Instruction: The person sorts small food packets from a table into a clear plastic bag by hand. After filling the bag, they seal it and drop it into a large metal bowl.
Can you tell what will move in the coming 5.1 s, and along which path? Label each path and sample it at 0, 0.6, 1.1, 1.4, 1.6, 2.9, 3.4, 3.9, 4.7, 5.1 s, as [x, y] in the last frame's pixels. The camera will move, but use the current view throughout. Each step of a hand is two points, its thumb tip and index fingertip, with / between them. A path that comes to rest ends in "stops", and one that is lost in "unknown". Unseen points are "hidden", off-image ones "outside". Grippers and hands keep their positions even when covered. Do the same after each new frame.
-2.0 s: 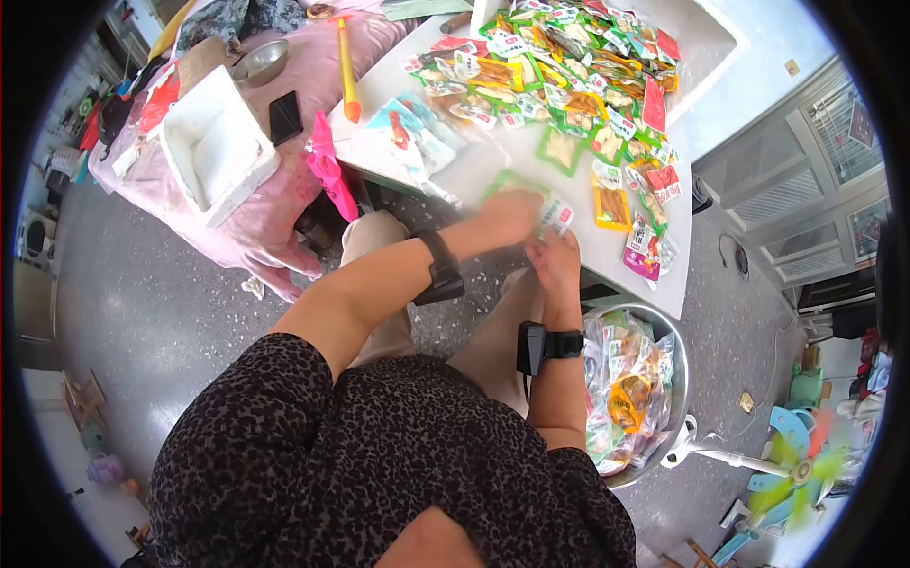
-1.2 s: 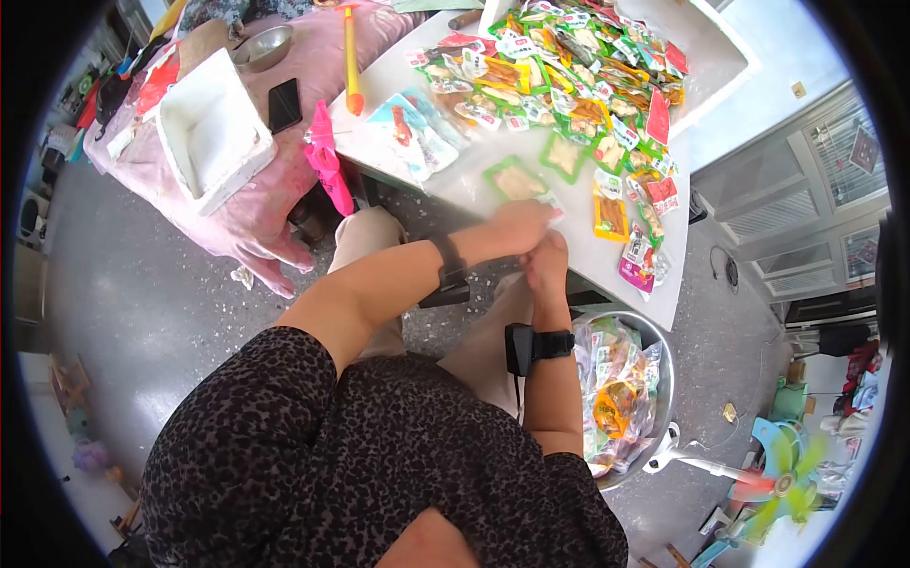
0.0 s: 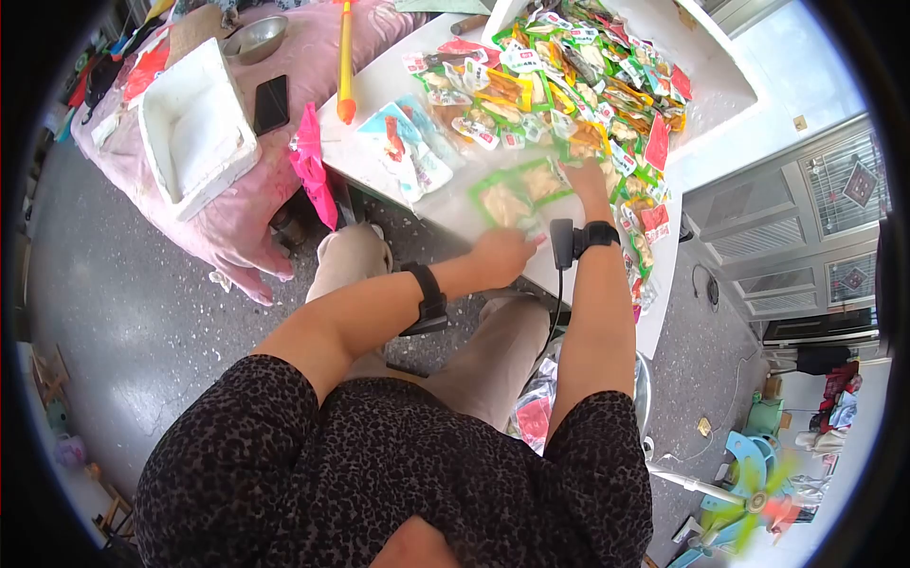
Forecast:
clear plastic zip bag: [491, 203] [493, 206] [493, 210] [500, 213] [499, 216] [506, 226] [504, 226] [503, 214] stops
green snack packet: [506, 204] [505, 209] [506, 211] [511, 214] [506, 212] [507, 222] [494, 223] [495, 218] stops
green snack packet: [545, 179] [562, 182] [593, 264] [580, 284] [568, 282] [517, 234] [519, 228] [517, 218] [520, 208] [523, 206]
orange snack packet: [605, 239] [605, 239] [605, 239] [605, 239] [605, 239] [605, 239] [605, 239] [601, 221] [584, 235] [584, 235]
left hand: [519, 258]/[521, 255] [519, 256]/[520, 255] [529, 255]/[526, 253] [537, 247]/[532, 246] [544, 251]/[539, 248] [546, 275]/[540, 274] [544, 266]/[543, 263] [545, 262]/[529, 265] [532, 267]/[532, 264] [533, 268]/[530, 266]
right hand: [565, 165]/[583, 163] [594, 181]/[590, 176] [617, 283]/[616, 268] [603, 302]/[600, 286] [587, 300]/[582, 286] [536, 275]/[529, 271] [550, 277]/[549, 280] [585, 237]/[593, 235] [622, 159]/[629, 166] [618, 162]/[623, 163]

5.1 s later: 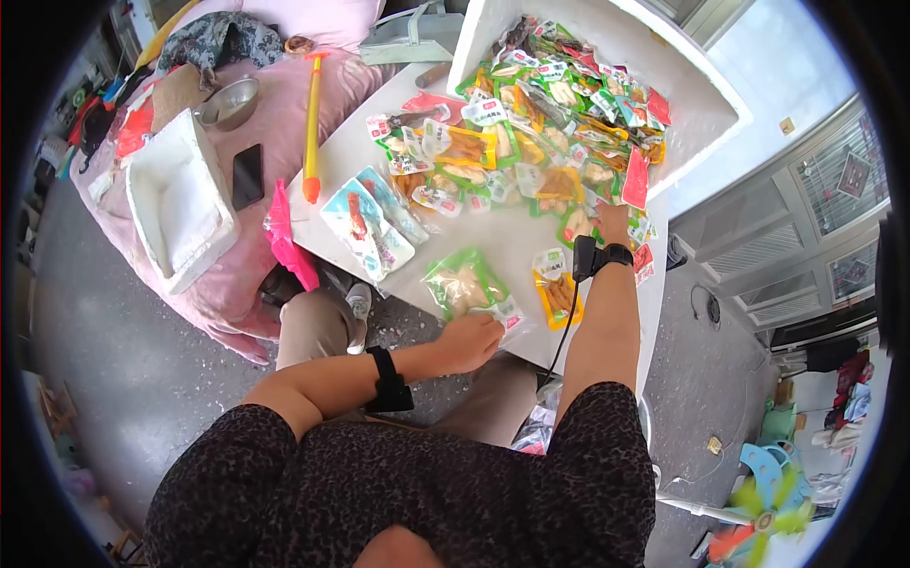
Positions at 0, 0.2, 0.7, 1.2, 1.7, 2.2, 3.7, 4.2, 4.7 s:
clear plastic zip bag: [469, 287] [467, 289] [462, 287] [459, 293] [467, 296] [471, 307] [476, 306] [498, 272] [490, 292]
green snack packet: [478, 285] [475, 286] [468, 286] [464, 293] [465, 293] [465, 301] hidden hidden hidden
green snack packet: [579, 224] [579, 224] [614, 268] [557, 292] [565, 367] [521, 368] [473, 296] [484, 292] [476, 324]
left hand: [496, 340]/[494, 338] [496, 341]/[494, 339] [500, 337]/[496, 336] [505, 341]/[503, 340] [514, 335]/[503, 327] [511, 348]/[505, 344] [467, 364]/[480, 359] [479, 248]/[484, 243] [459, 253]/[465, 251]
right hand: [593, 207]/[600, 207] [595, 219]/[599, 219] [608, 276]/[608, 269] [574, 318]/[579, 312] [589, 382]/[590, 366] [540, 366]/[534, 351] [529, 354]/[539, 326] [574, 274]/[576, 268] [563, 300]/[561, 295]

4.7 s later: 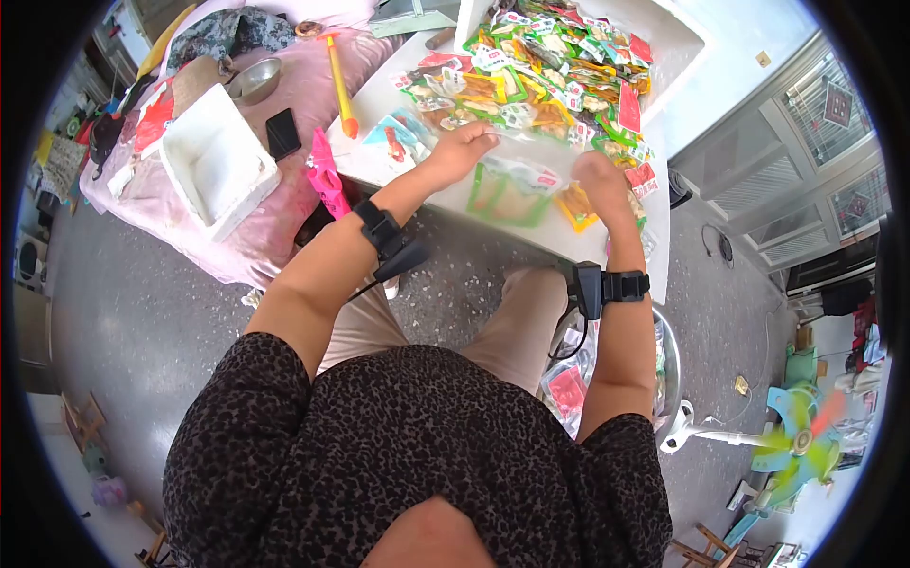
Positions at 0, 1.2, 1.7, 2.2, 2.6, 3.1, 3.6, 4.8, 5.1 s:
clear plastic zip bag: [519, 177] [534, 308] [624, 379] [614, 361] hidden hidden hidden hidden hidden
green snack packet: [512, 196] [538, 314] [620, 381] hidden hidden hidden hidden hidden hidden
clear plastic zip bag: hidden hidden hidden hidden hidden [210, 179] [209, 171] [204, 169] [280, 204]
left hand: [491, 140]/[495, 143] [479, 285]/[487, 285] [391, 253]/[391, 245] [369, 244]/[370, 235] [363, 246]/[360, 236] [245, 185]/[235, 175] [224, 188]/[224, 189] [221, 173]/[224, 176] [298, 200]/[302, 205]
right hand: [579, 169]/[577, 167] [565, 331]/[562, 328] [644, 385]/[644, 387] [619, 376]/[617, 378] [568, 294]/[572, 289] [522, 284]/[529, 273] [520, 280]/[526, 271] [515, 279]/[519, 269] [442, 238]/[445, 231]

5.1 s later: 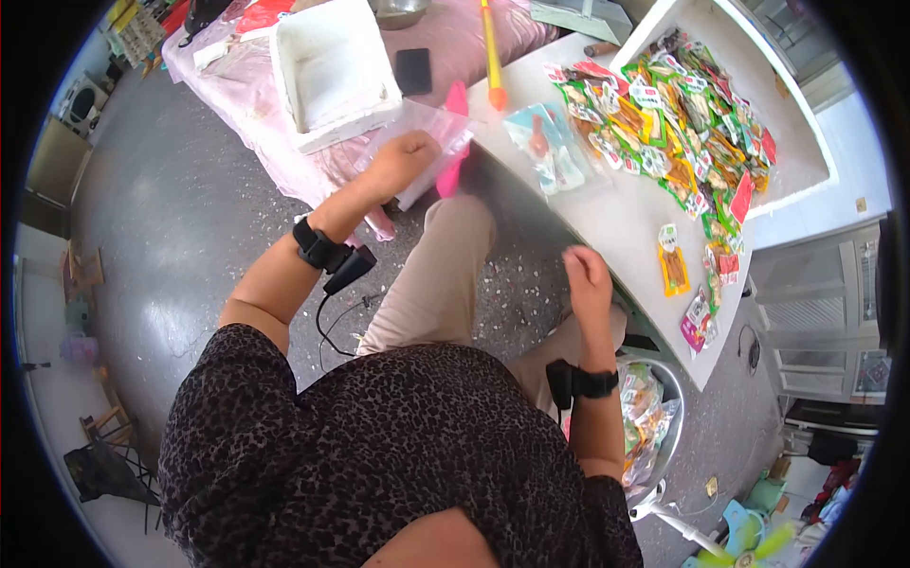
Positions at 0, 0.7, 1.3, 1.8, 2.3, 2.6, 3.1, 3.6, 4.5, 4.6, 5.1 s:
orange snack packet: [673, 261] [673, 261] [673, 261] [673, 261] [686, 252] [676, 262] [659, 265] [647, 265] [655, 260] [646, 264] [649, 277]
clear plastic zip bag: [421, 146] [512, 231] [560, 168] [593, 175] [586, 179] [592, 192] [607, 205] [615, 216] [600, 219] [590, 222] [627, 235]
left hand: [436, 150]/[437, 157] [515, 249]/[513, 233] [540, 205]/[551, 198] [593, 212]/[592, 210] [594, 216]/[591, 215] [608, 229]/[607, 226] [628, 239]/[624, 237] [628, 246]/[625, 242] [645, 253]/[637, 254] [636, 257]/[628, 256] [639, 277]/[643, 274]
right hand: [569, 257]/[572, 251] [531, 241]/[525, 248] [567, 215]/[563, 218] [647, 229]/[667, 227] [682, 241]/[684, 244] [692, 266]/[693, 256] [667, 273]/[676, 265] [635, 272]/[647, 261] [654, 269]/[659, 258] [647, 275]/[643, 262] [650, 293]/[650, 281]

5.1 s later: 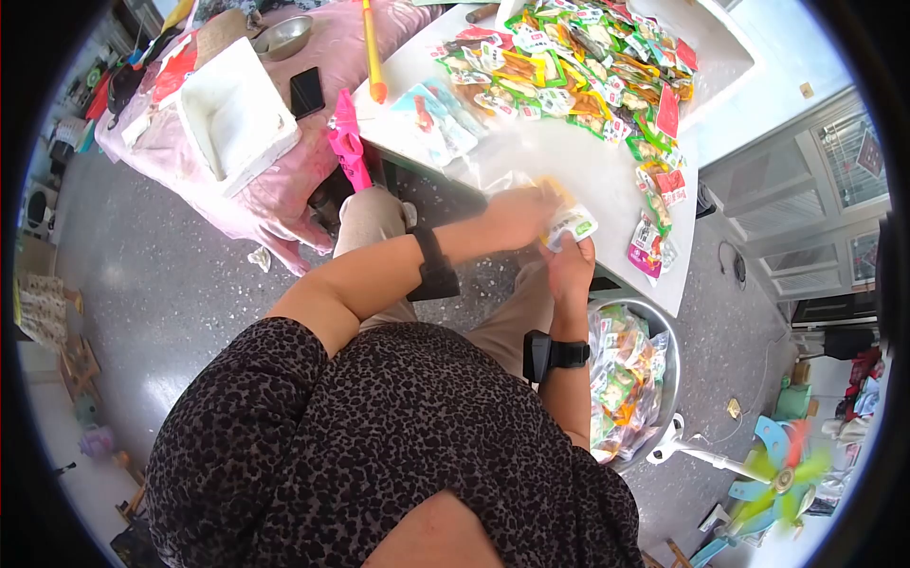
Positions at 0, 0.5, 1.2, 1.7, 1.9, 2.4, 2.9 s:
orange snack packet: [563, 214] [557, 200] [579, 185] [567, 156] [559, 152] [532, 142] hidden
clear plastic zip bag: [509, 177] [531, 179] [547, 177] [545, 163] [534, 163] [504, 162] [497, 161]
left hand: [546, 216]/[552, 212] [546, 238]/[550, 230] [543, 216]/[544, 214] [540, 206]/[540, 204] [533, 205]/[532, 204] stops
right hand: [568, 229]/[565, 218] [556, 226]/[554, 220] [558, 218]/[560, 210] [568, 206]/[565, 200] [589, 198]/[585, 199] [522, 111]/[528, 104] [519, 98]/[520, 95]

